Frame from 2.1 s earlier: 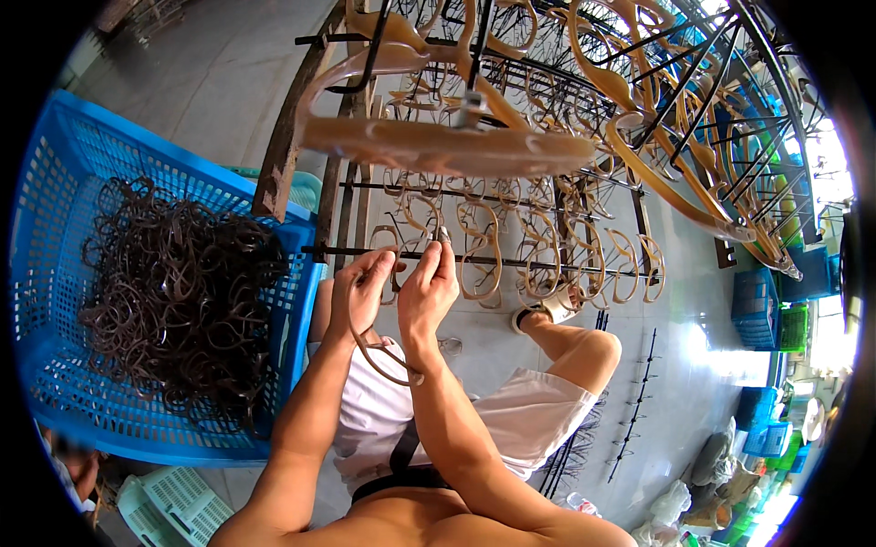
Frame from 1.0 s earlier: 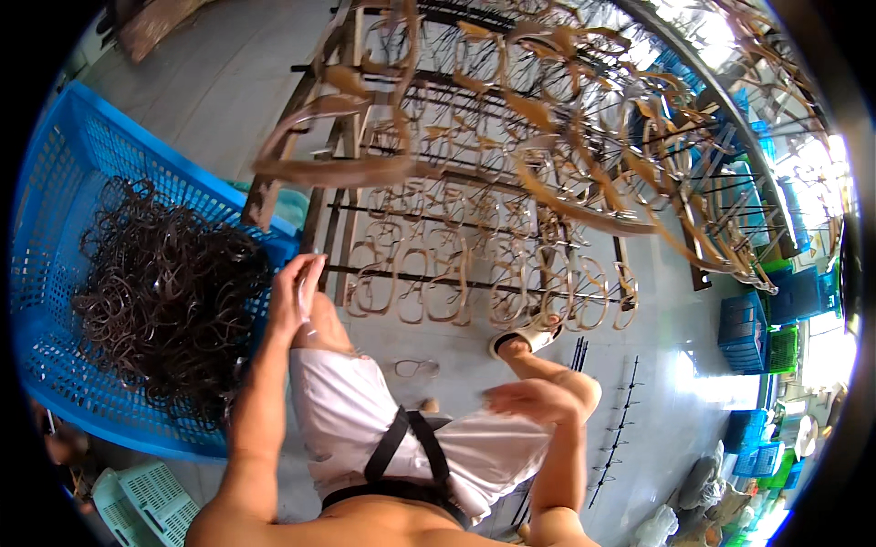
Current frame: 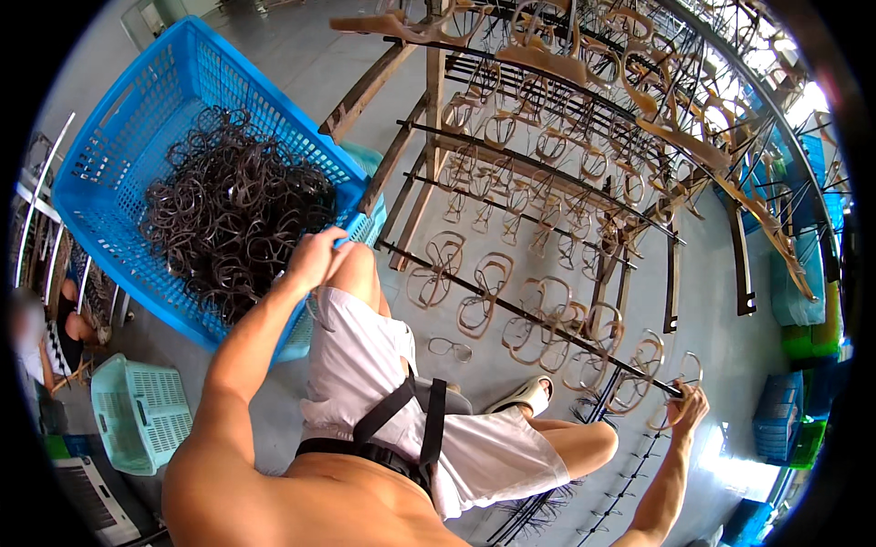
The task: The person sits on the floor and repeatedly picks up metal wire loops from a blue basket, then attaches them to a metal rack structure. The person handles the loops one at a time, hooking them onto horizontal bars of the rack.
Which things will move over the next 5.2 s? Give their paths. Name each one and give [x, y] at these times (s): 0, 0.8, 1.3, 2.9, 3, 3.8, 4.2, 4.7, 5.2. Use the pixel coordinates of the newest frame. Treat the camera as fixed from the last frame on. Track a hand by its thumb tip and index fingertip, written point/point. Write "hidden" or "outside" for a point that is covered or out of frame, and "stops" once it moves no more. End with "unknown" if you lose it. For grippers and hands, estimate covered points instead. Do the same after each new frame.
black hook rod loaded with eyeglass frames: [527, 316] [508, 296] [502, 291] stops
black rod with wire hooks: hidden hidden [585, 459] [614, 389] [609, 374] [529, 280] [524, 270] stops
brown eyeglass frame: [319, 304] [348, 303] [408, 325] [484, 272] [472, 267] hidden hidden [417, 326] [462, 314]
brown eyeglass frame: [435, 269] [454, 271] hidden hidden hidden hidden hidden hidden hidden
left hand: [347, 245]/[344, 237] [383, 291]/[375, 295] [466, 299]/[458, 306] [558, 234]/[565, 250] [538, 221]/[547, 237] [380, 213]/[388, 218] [382, 209]/[389, 213] [390, 241]/[405, 268] [448, 286]/[448, 283]
right hand: [677, 389]/[678, 391] [596, 326]/[604, 322] [570, 451]/[580, 453] outside [657, 543]/outside [633, 323]/[644, 318] [636, 317]/[646, 315] [596, 341]/[607, 334] [475, 336]/[528, 329]

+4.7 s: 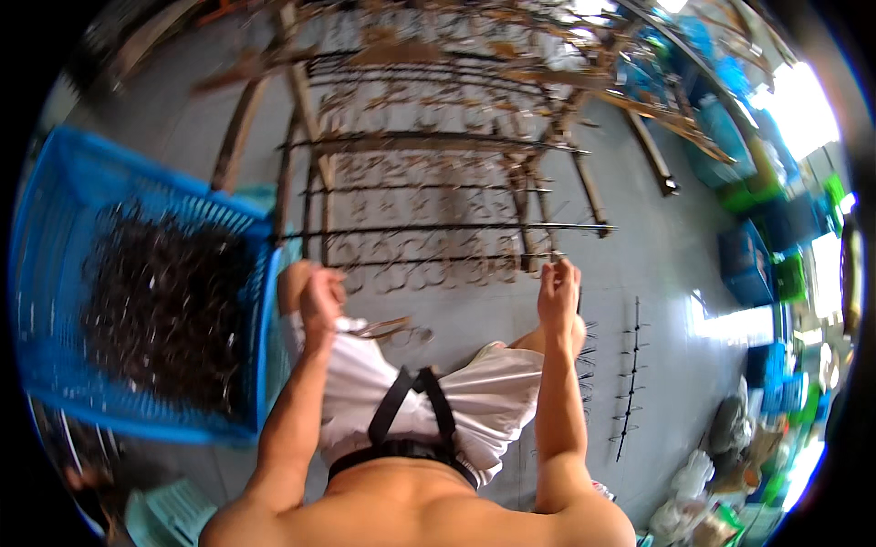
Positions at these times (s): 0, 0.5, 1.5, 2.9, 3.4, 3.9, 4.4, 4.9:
brown eyeglass frame: [376, 328] [412, 299] [601, 222] [598, 207] [594, 206] [593, 210] [591, 209] [585, 207]
bunch of brown eyeglass frames: hidden hidden hidden [164, 332] [272, 352] [431, 330] [462, 310] [499, 291]
left hand: [316, 262]/[341, 280] [387, 279]/[386, 276] [208, 330]/[203, 315] [135, 326]/[139, 319] [238, 320]/[239, 301] [402, 295]/[399, 284] [426, 273]/[431, 261] [459, 258]/[459, 244]
right hand: [545, 268]/[553, 258] [432, 314]/[478, 287] [618, 231]/[612, 229] [611, 223]/[607, 223] [609, 218]/[603, 215] [610, 227]/[606, 219] [605, 224]/[600, 218] [598, 227]/[593, 218]

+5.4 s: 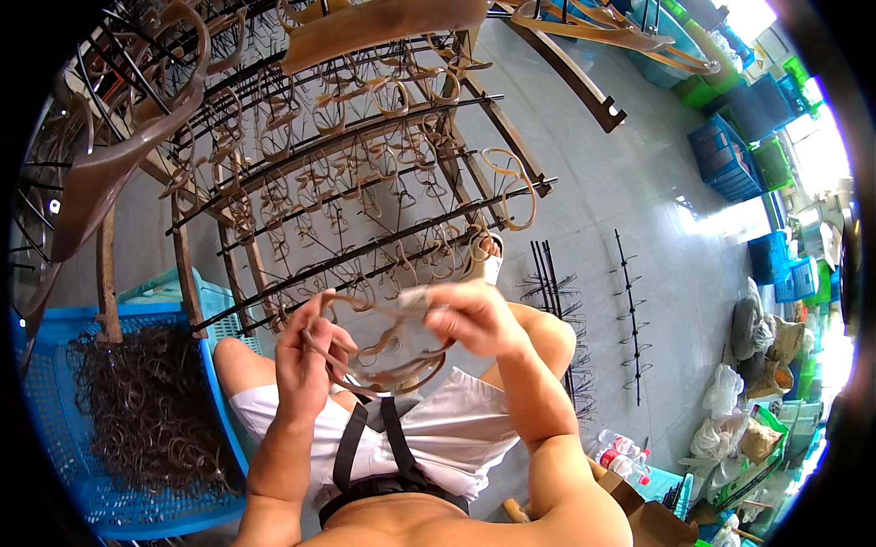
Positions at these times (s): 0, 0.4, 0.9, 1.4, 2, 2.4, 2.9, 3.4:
bunch of brown eyeglass frames: [376, 349] [381, 373] [396, 370] [389, 358] [392, 360] [365, 358] [378, 329] [352, 334]
brown eyeglass frame: hidden [469, 191] [457, 186] [443, 193] [449, 191] [453, 200] stops
brown eyeglass frame: hidden hidden hidden hidden hidden hidden [396, 258] [435, 206]
left hand: [322, 319]/[333, 301] [341, 319]/[363, 336] [346, 326]/[361, 338] [332, 321]/[352, 335] [335, 322]/[354, 337] [315, 316]/[334, 328] [385, 339]/[380, 343] [361, 363]/[350, 342]
right hand: [432, 315]/[413, 291] [489, 205]/[484, 195] [483, 197]/[473, 191] [460, 211]/[451, 209] [469, 204]/[462, 198] [408, 352]/[389, 326] [394, 304]/[392, 275] [429, 225]/[431, 213]

